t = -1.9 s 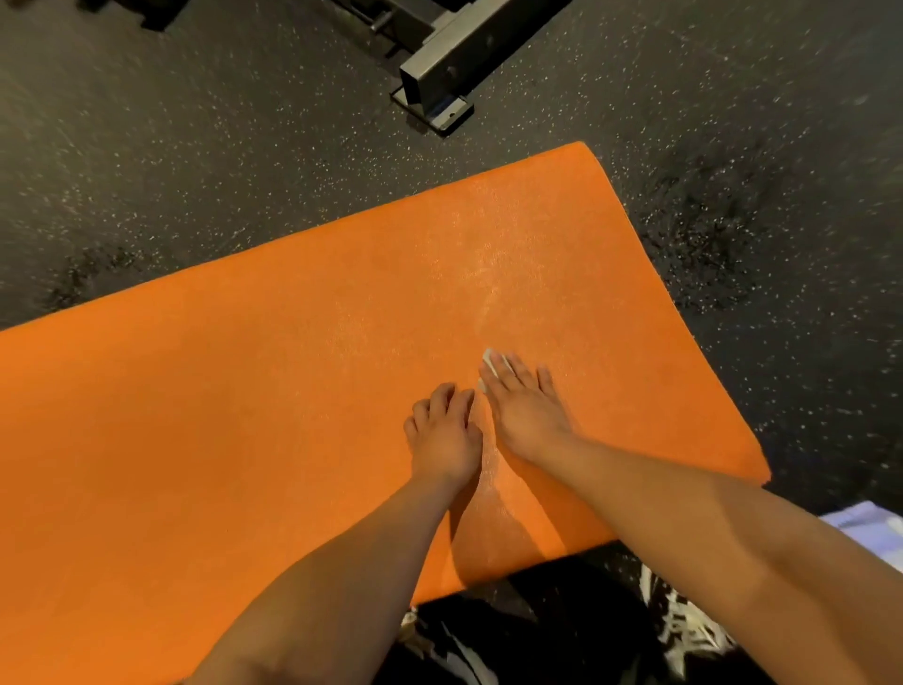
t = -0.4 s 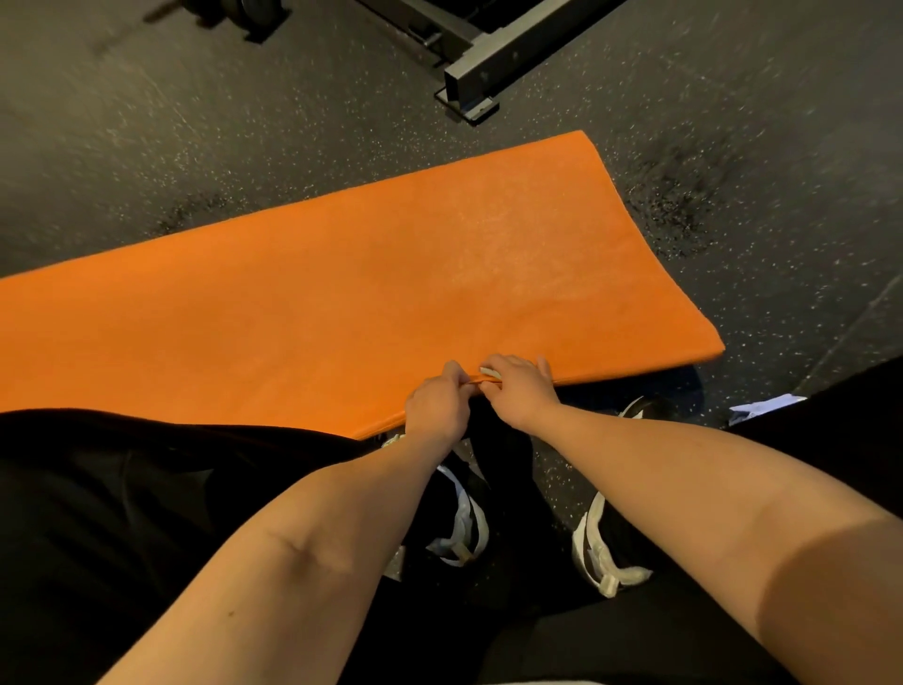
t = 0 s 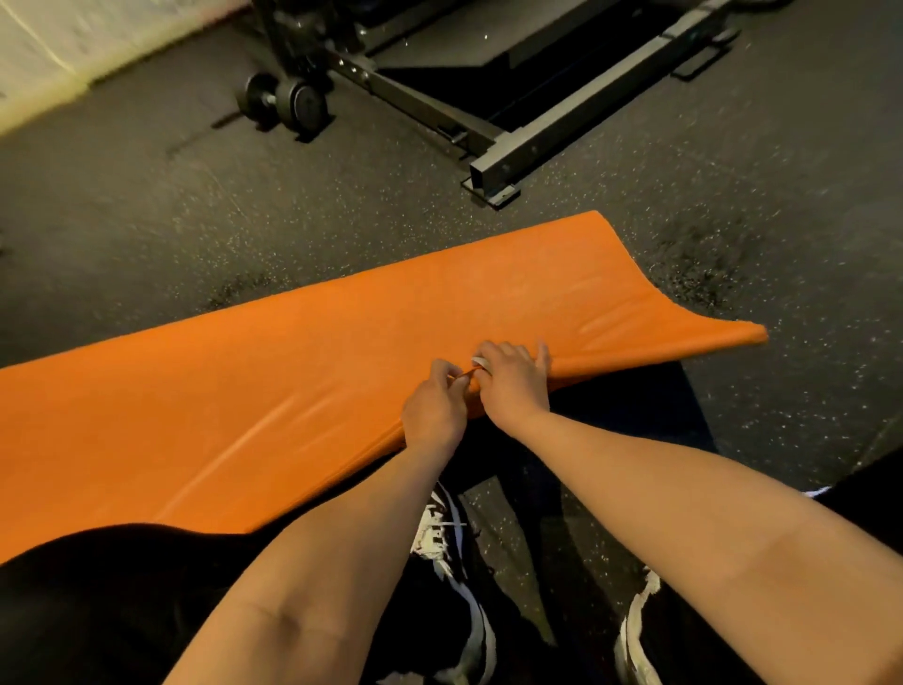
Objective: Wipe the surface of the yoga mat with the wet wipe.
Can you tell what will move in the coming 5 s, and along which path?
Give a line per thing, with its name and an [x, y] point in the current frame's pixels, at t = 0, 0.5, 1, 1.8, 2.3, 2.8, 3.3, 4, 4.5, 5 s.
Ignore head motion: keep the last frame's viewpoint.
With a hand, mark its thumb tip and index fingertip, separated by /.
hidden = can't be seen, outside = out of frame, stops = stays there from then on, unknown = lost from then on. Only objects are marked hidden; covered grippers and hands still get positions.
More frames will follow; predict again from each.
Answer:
orange yoga mat: [289, 381] [294, 335] [202, 304] [173, 386] [235, 352] [371, 325] stops
white wet wipe: [481, 364] [441, 258] [363, 121] [410, 80] [433, 90] [450, 119] [561, 254] [557, 362] [525, 401] [519, 416]
left hand: [462, 372]/[456, 376] [429, 267]/[426, 271] [346, 144]/[342, 152] [372, 69]/[369, 90] [380, 110]/[398, 107] [436, 115]/[437, 117] [554, 281]/[553, 260] [534, 398]/[522, 375] [501, 457]/[489, 422] [488, 429]/[481, 430]
right hand: [481, 366]/[476, 363] [444, 257]/[439, 256] [364, 114]/[356, 123] [410, 86]/[381, 88] [438, 88]/[419, 93] [457, 113]/[447, 120] [564, 254]/[565, 243] [559, 372]/[553, 352] [522, 404]/[520, 393] [505, 427]/[514, 399]

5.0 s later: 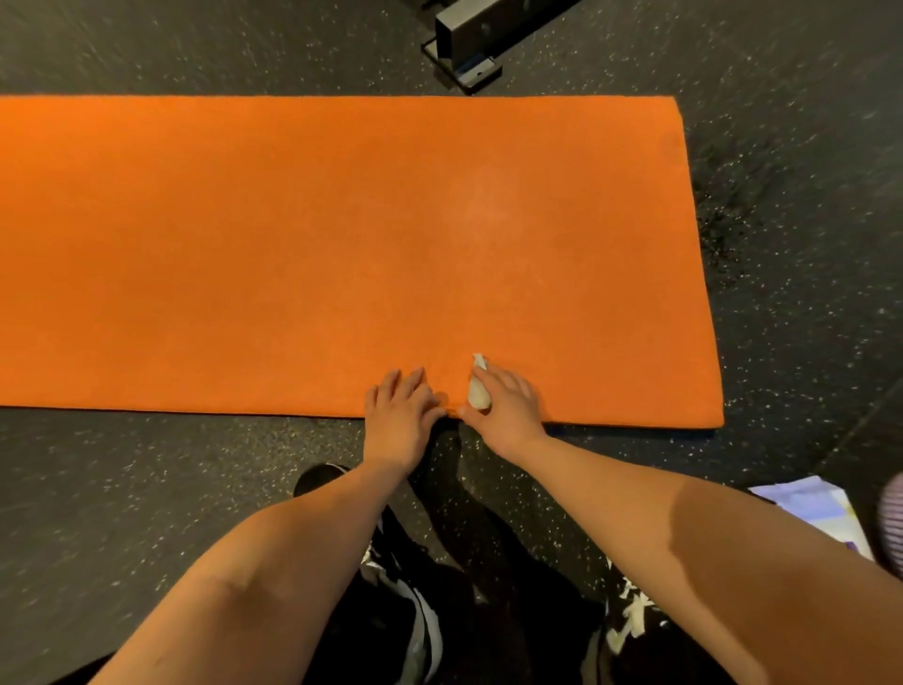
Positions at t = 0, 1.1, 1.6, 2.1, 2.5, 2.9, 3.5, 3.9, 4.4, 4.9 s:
orange yoga mat: [289, 254] [293, 255] [297, 299] [317, 330] [392, 346] [392, 346] [392, 346] [392, 346] [485, 271] [455, 348]
white wet wipe: [478, 387] [487, 388] [554, 379] [575, 391] [670, 360] [727, 401] [643, 392] [647, 364] [654, 374] [682, 367]
left hand: [438, 401]/[431, 398] [445, 400]/[445, 406] [498, 394]/[497, 405] [524, 410]/[524, 423] [656, 371]/[657, 376] [727, 376]/[725, 405] [620, 401]/[620, 370] [600, 414]/[600, 368] [589, 398]/[587, 381] [606, 393]/[599, 392]
right hand: [460, 402]/[474, 363] [479, 403]/[486, 371] [551, 395]/[559, 364] [576, 406]/[574, 379] [671, 364]/[665, 342] [753, 411]/[738, 386] [692, 421]/[667, 390] [650, 387]/[640, 365] [655, 392]/[647, 374] [671, 392]/[671, 368]

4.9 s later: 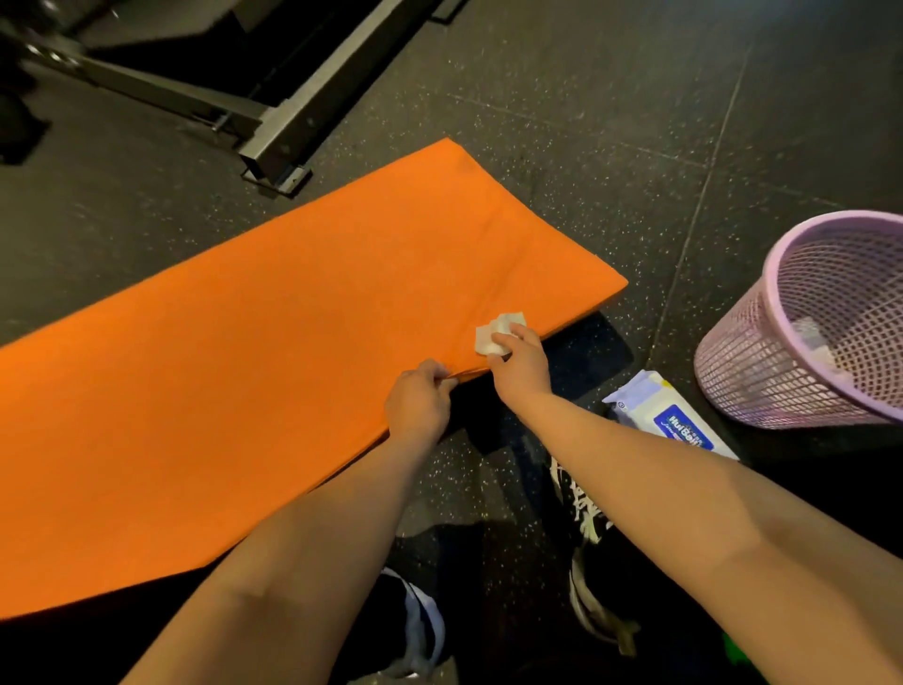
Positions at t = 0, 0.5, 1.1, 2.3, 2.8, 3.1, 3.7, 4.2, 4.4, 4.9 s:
orange yoga mat: [240, 374] [241, 427] [306, 374] [374, 341] [403, 324] [394, 348] [361, 396] [359, 394] [363, 390] [360, 384]
white wet wipe: [497, 333] [509, 381] [520, 396] [561, 359] [580, 315] [616, 333] [623, 320] [602, 328] [629, 336] [623, 333]
left hand: [451, 375]/[447, 377] [472, 429]/[469, 430] [507, 417]/[509, 396] [565, 381]/[564, 357] [587, 330]/[589, 308] [616, 335]/[630, 323] [608, 336]/[621, 322] [595, 342]/[601, 325] [620, 360]/[638, 333] [617, 349]/[630, 329]
right hand: [495, 354]/[493, 337] [512, 402]/[509, 382] [520, 412]/[515, 395] [603, 348]/[619, 330] [642, 319]/[626, 298] [647, 344]/[635, 316] [642, 345]/[632, 314] [648, 346]/[633, 322] [652, 346]/[634, 326] [643, 357]/[629, 321]

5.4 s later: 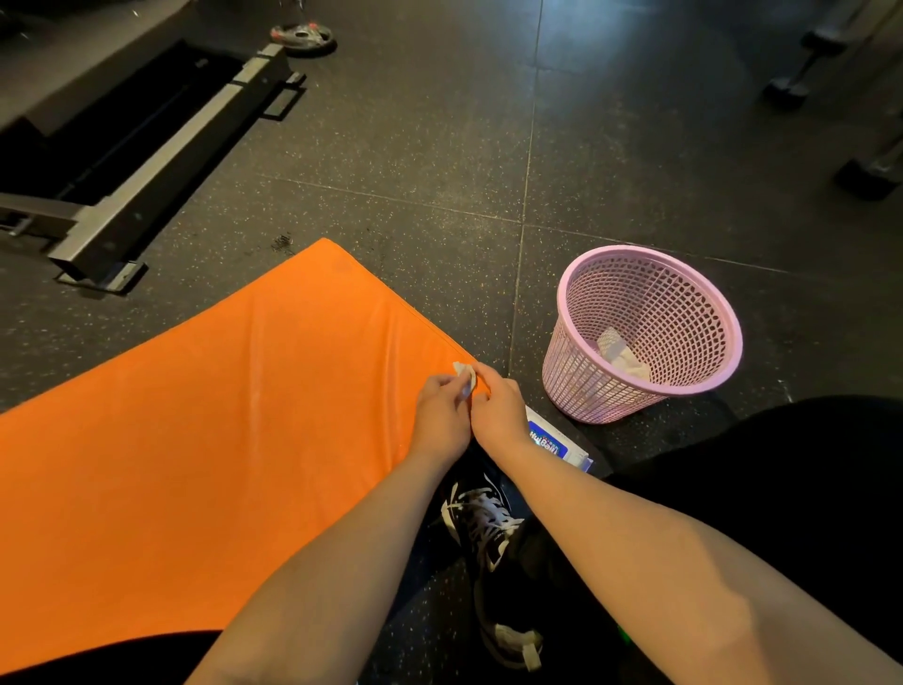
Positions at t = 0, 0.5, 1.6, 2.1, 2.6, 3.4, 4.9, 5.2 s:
orange yoga mat: [183, 487] [185, 486] [187, 487] [196, 475] [204, 456] [182, 467] stops
white wet wipe: [464, 376] [470, 369] [474, 380] [483, 388] [477, 398] [465, 408] [455, 426] [479, 415]
left hand: [466, 392]/[469, 373] [472, 385]/[476, 369] [469, 410]/[477, 380] [475, 410]/[486, 387] [473, 413]/[484, 396] [446, 414]/[453, 401] [430, 461]/[423, 434] [429, 460]/[423, 433]
right hand: [482, 387]/[473, 362] [483, 392]/[473, 363] [481, 390]/[480, 367] [488, 393]/[486, 374] [495, 406]/[494, 393] [465, 427]/[459, 401] [460, 455]/[447, 422] [484, 446]/[471, 411]

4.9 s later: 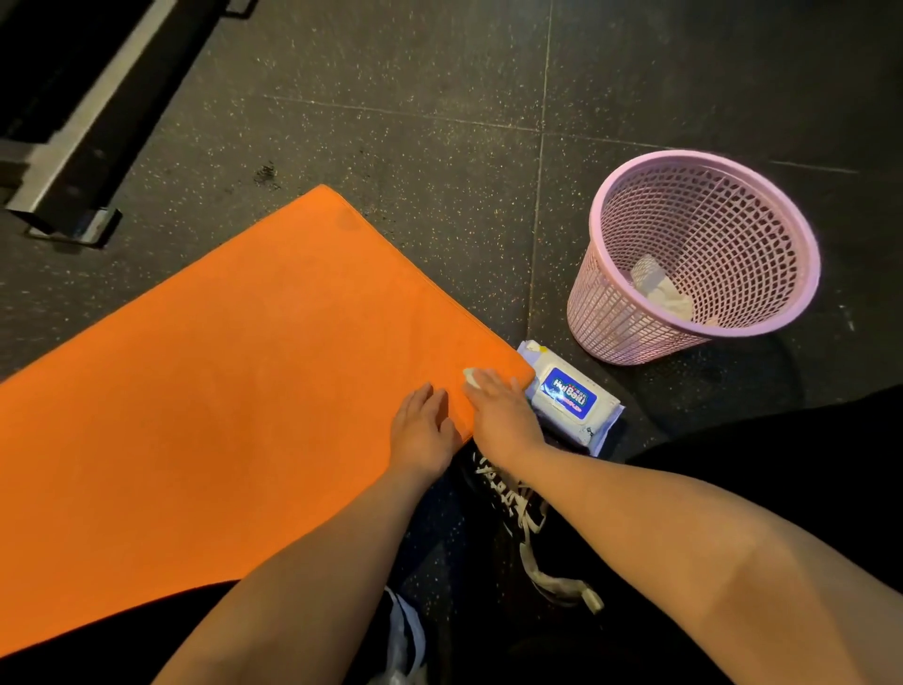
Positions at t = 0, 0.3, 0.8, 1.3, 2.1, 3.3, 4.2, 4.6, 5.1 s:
white wet wipe: [473, 379] [499, 366] [485, 363] [471, 332] [466, 344] [443, 407] [455, 350] [465, 314] [441, 320]
left hand: [446, 417]/[438, 387] [446, 416]/[438, 387] [444, 425]/[435, 393] [426, 394]/[421, 367] [431, 402]/[421, 375] [439, 421]/[429, 393] [423, 400]/[423, 376] [417, 378]/[410, 354] [411, 377]/[399, 355]
right hand: [479, 410]/[463, 375] [505, 399]/[489, 361] [486, 394]/[479, 354] [472, 359]/[467, 325] [481, 374]/[461, 339] [456, 438]/[436, 403] [455, 378]/[451, 342] [470, 341]/[468, 305] [448, 347]/[438, 312]

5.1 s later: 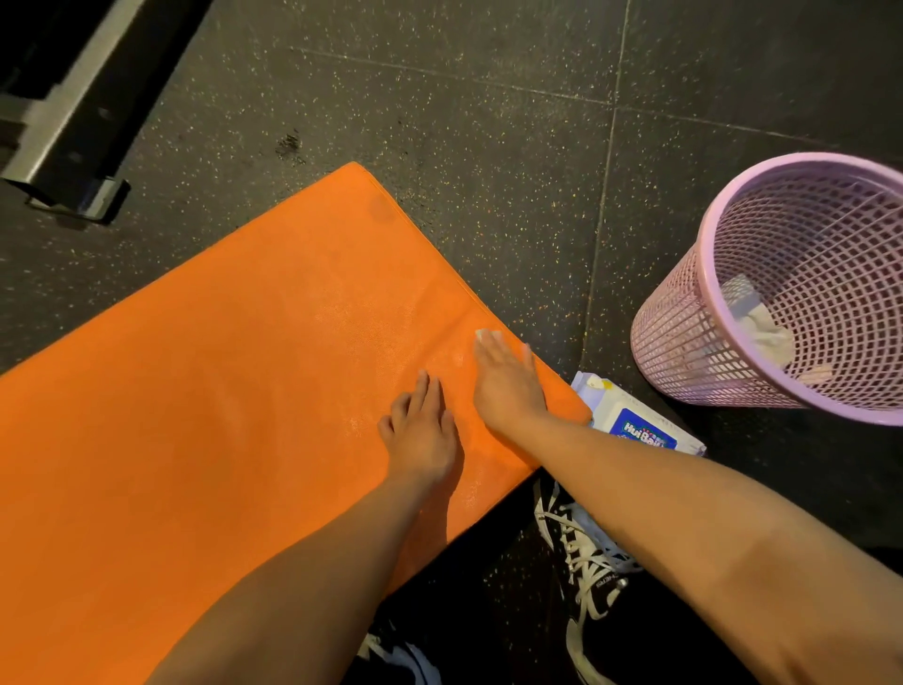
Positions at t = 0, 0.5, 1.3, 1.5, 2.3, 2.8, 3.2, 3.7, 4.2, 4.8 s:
white wet wipe: [484, 339] [455, 351] [462, 319] [436, 337] [443, 302] [435, 353] [441, 375] [446, 409] [454, 421] [443, 423]
left hand: [446, 407]/[433, 376] [440, 405]/[431, 367] [428, 370]/[416, 337] [429, 376]/[417, 342] [422, 377]/[417, 345] [425, 357]/[440, 368] [435, 386]/[438, 390] [440, 412]/[437, 415] [440, 415]/[440, 407] [415, 414]/[419, 410]
right hand: [490, 372]/[481, 329] [460, 388]/[449, 345] [459, 350]/[454, 312] [453, 366]/[433, 328] [463, 339]/[445, 293] [448, 370]/[429, 338] [445, 388]/[444, 365] [457, 412]/[452, 410] [464, 409]/[465, 420] [462, 427]/[468, 416]

